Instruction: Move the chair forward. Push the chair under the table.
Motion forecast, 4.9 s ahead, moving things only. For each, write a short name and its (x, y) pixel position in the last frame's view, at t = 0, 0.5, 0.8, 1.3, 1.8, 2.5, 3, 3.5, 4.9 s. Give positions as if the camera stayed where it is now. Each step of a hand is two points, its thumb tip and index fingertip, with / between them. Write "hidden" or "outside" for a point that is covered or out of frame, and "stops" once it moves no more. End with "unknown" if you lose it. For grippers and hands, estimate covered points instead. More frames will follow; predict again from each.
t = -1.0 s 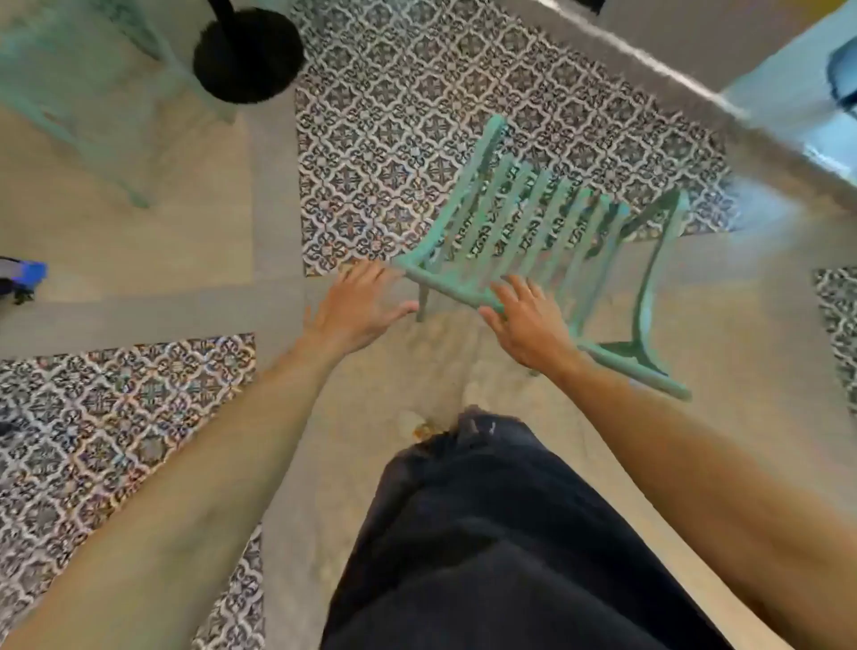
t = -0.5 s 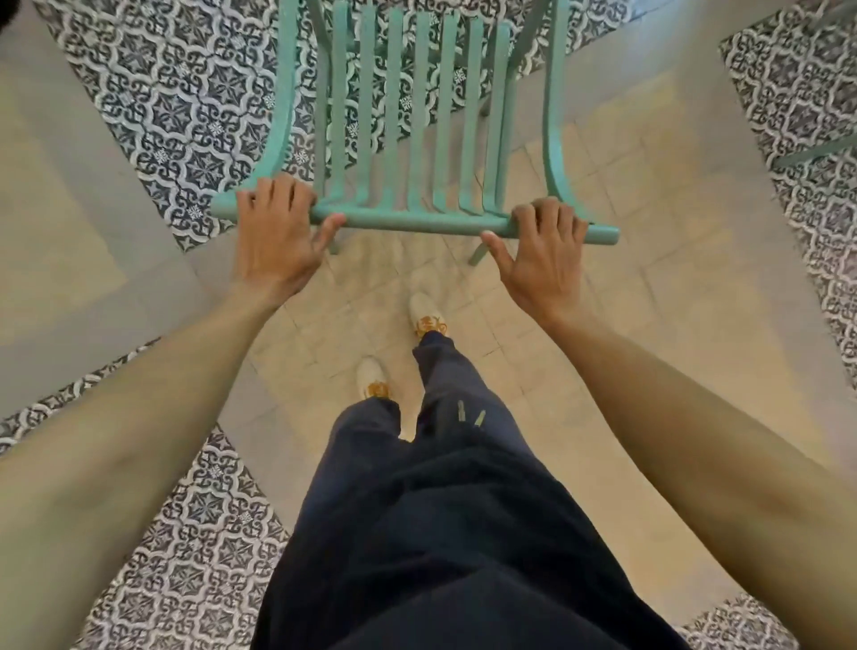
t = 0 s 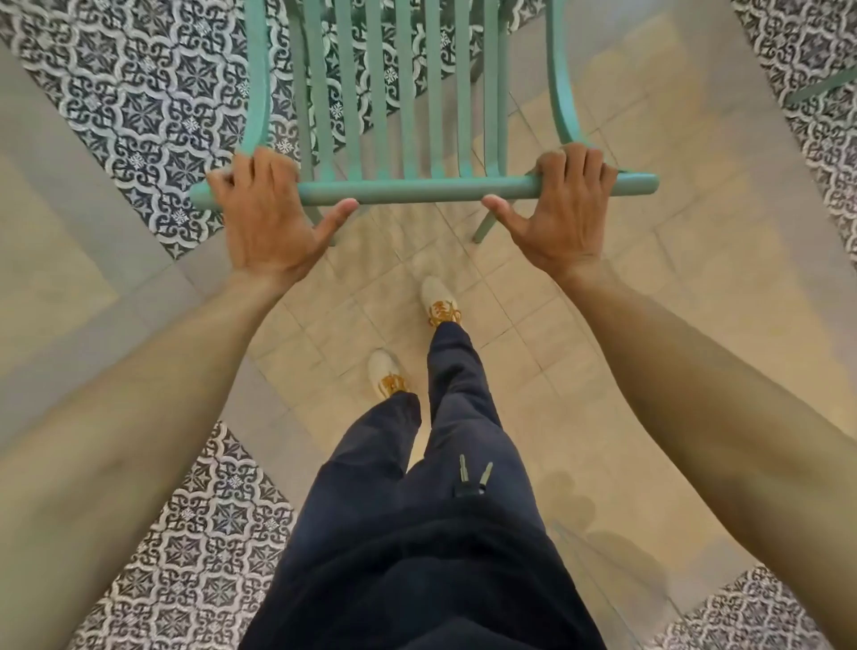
mint green slatted armchair: (408, 97) (425, 92) (430, 47) outside outside outside outside outside outside
left hand: (345, 191)/(281, 182) (355, 181)/(293, 179) (375, 155)/(311, 166) (400, 98)/(346, 121) outside outside outside outside outside
right hand: (491, 184)/(550, 177) (504, 164)/(558, 156) (517, 108)/(567, 90) outside outside outside outside outside outside

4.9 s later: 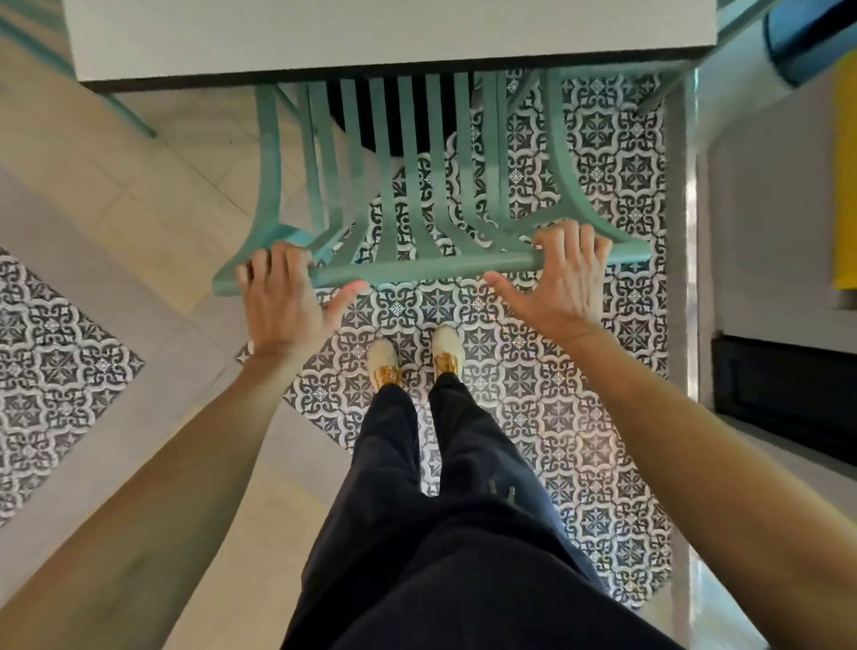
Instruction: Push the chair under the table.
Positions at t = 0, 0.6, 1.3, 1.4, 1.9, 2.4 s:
mint green slatted armchair: (415, 174) (411, 178) (392, 179) (393, 180) (398, 183) (395, 173)
left hand: (357, 273)/(300, 269) (355, 274)/(296, 269) (326, 279)/(267, 267) (330, 280)/(271, 271) (337, 288)/(292, 277) (328, 267)/(281, 261)
right hand: (488, 267)/(542, 248) (520, 259)/(575, 250) (496, 275)/(548, 271) (499, 274)/(551, 269) (514, 279)/(558, 275) (515, 260)/(557, 257)

